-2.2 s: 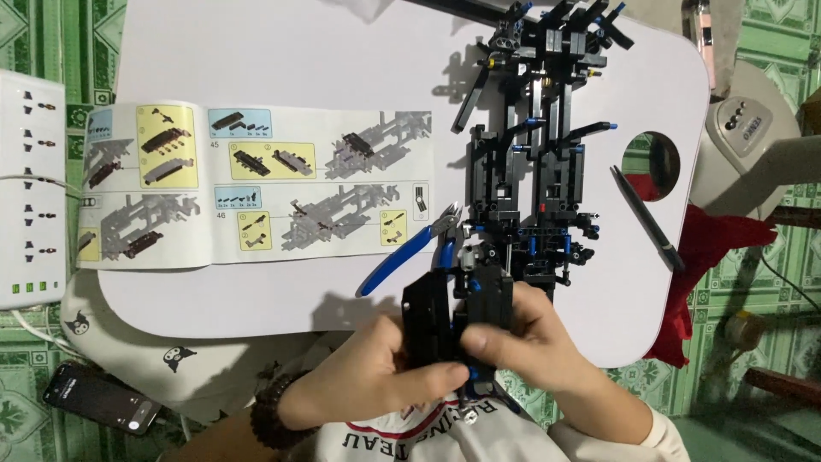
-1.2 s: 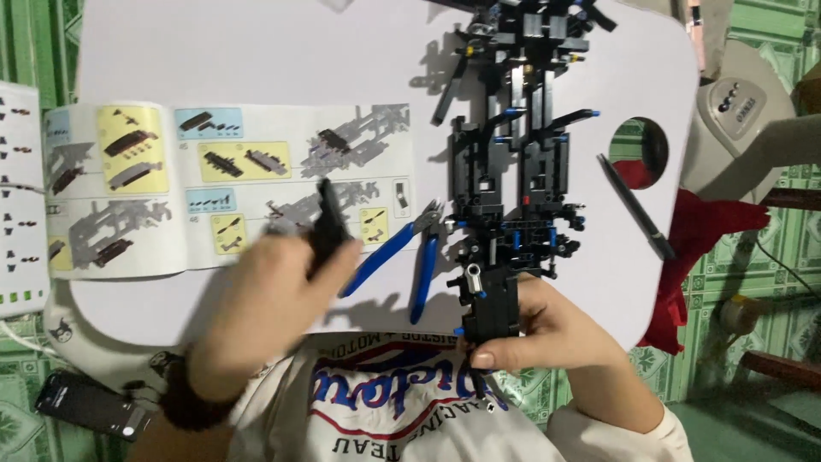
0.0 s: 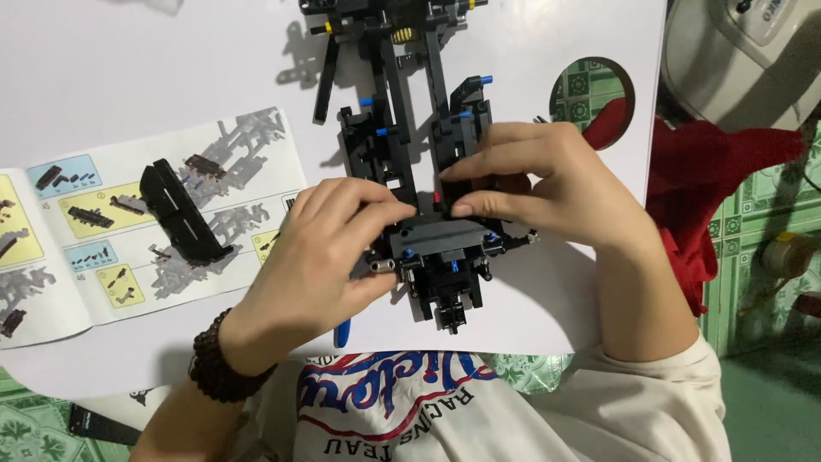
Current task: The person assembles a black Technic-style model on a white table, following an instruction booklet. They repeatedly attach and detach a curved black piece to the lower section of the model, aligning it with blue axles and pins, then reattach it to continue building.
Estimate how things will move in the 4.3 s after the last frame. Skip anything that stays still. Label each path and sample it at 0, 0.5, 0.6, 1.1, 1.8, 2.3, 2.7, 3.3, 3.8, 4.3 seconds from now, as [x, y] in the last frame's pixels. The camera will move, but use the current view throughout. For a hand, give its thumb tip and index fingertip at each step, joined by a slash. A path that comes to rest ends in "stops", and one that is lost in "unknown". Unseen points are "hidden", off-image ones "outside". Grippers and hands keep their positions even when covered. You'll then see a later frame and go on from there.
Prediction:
flat black brick panel with blue pins: [439, 237] [430, 230] [429, 226] [432, 219] [432, 222] [437, 224] [438, 223] [440, 226] [438, 235] [440, 233]
left hand: [390, 272]/[406, 216] [408, 278]/[414, 211] [412, 275]/[416, 207] [412, 269]/[410, 196] [420, 274]/[412, 199] [422, 273]/[421, 199] [422, 272]/[422, 201] [423, 275]/[422, 208] [422, 267]/[423, 215] [424, 269]/[420, 194]
right hand: [458, 218]/[453, 181] [493, 263]/[457, 222] [494, 266]/[465, 219] [491, 268]/[458, 201] [476, 274]/[447, 195] [473, 271]/[452, 200] [475, 268]/[449, 192] [472, 268]/[447, 197] [475, 267]/[443, 209] [503, 268]/[472, 194]

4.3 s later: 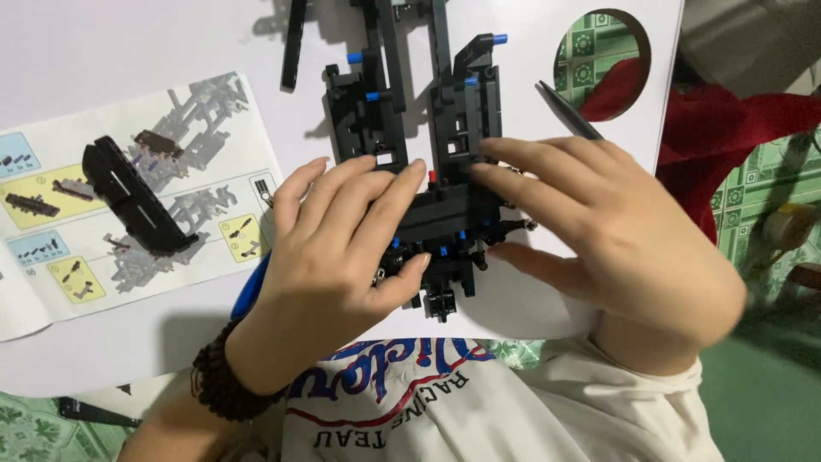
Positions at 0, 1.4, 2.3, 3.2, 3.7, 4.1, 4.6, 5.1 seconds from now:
black Technic model chassis: [417, 92] [434, 96] [420, 94] [432, 98] [431, 97] [439, 96] [437, 97] [443, 93]
flat black brick panel with blue pins: [439, 213] [502, 206] [440, 216] [447, 214] [463, 210] [480, 212] [477, 209] [436, 213]
left hand: [420, 252]/[415, 167] [471, 242]/[487, 174] [403, 269]/[404, 187] [406, 241]/[424, 187] [445, 242]/[452, 171] [458, 238]/[459, 172] [453, 225]/[457, 174] [392, 245]/[392, 165]
right hand: [510, 252]/[477, 167] [490, 251]/[507, 191] [475, 256]/[475, 192] [456, 246]/[479, 209] [471, 242]/[477, 193] [473, 244]/[484, 193] [469, 240]/[481, 199] [474, 248]/[476, 199]

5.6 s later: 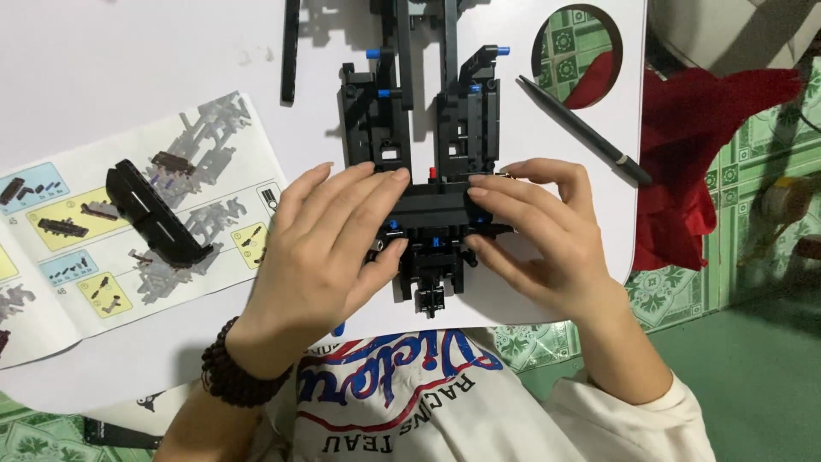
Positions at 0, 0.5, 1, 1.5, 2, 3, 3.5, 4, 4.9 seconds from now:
curved black brick piece: [154, 216] [154, 216] [154, 216] [154, 216] [154, 216] [121, 214] [341, 292] [439, 277] [431, 276]
left hand: [401, 239]/[401, 176] [412, 258]/[401, 170] [384, 205]/[402, 173] [425, 182]/[401, 190] [431, 191]/[407, 203] [193, 247]/[100, 140] [325, 315]/[310, 281] [407, 306]/[392, 274] [370, 268]/[365, 238]
right hand: [472, 239]/[473, 192] [474, 248]/[481, 190] [506, 205]/[481, 184] [453, 197]/[474, 195] [458, 199]/[477, 199] [563, 216]/[563, 220] [463, 356]/[463, 308] [471, 304]/[482, 291] [462, 301]/[472, 292]

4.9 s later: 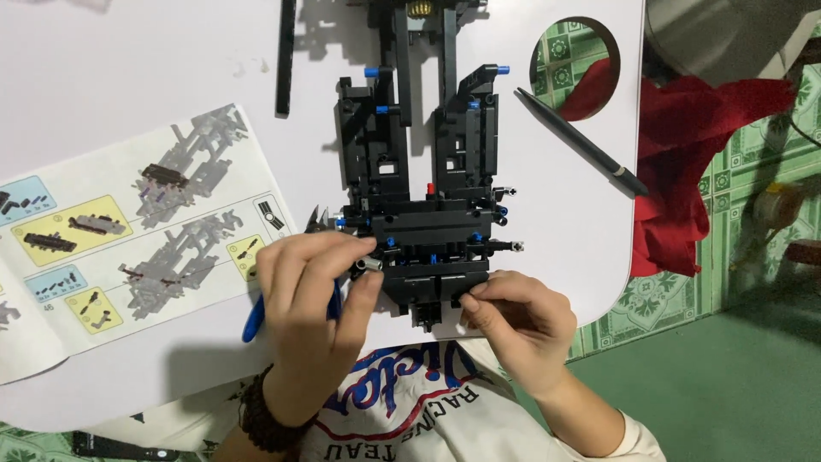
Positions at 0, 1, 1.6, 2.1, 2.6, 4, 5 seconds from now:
curved black brick piece: [435, 282] [439, 279] [442, 279] [442, 283] [444, 285] [452, 277] [462, 275]
left hand: [373, 276]/[368, 245] [419, 308]/[427, 207] [427, 297]/[437, 237] [422, 297]/[439, 235] [429, 297]/[439, 231] [431, 298]/[439, 233] [468, 287]/[494, 204]
right hand: [466, 307]/[476, 299] [467, 301]/[478, 297] [466, 304]/[481, 297] [463, 308]/[477, 303] [466, 312]/[479, 304] [477, 290]/[510, 274] [488, 277]/[491, 287]

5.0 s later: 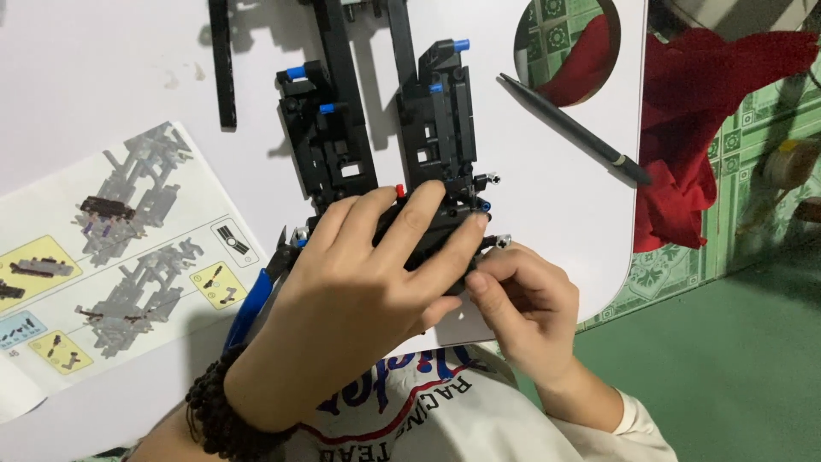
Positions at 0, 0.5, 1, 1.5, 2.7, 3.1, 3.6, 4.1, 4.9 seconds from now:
curved black brick piece: [443, 280] [448, 273] [448, 275] [446, 274] [397, 281] [397, 286] [388, 285] [405, 272] [414, 306]
flat black brick panel with blue pins: [439, 228] [439, 228] [439, 228] [439, 228] [439, 228] [439, 228] [439, 228] [439, 228] [418, 218]
left hand: [448, 298]/[469, 210] [455, 284]/[447, 196] [465, 280]/[446, 198] [460, 281]/[444, 202] [390, 293]/[377, 203] [391, 316]/[382, 219] [385, 320]/[373, 232] [394, 311]/[374, 191] [382, 349]/[328, 221]
right hand: [471, 282]/[475, 292] [472, 287]/[491, 229] [480, 259]/[490, 240] [481, 257]/[490, 243] [399, 300]/[423, 262] [402, 307]/[404, 246] [409, 302]/[399, 262] [451, 290]/[441, 185] [600, 231]/[557, 186]

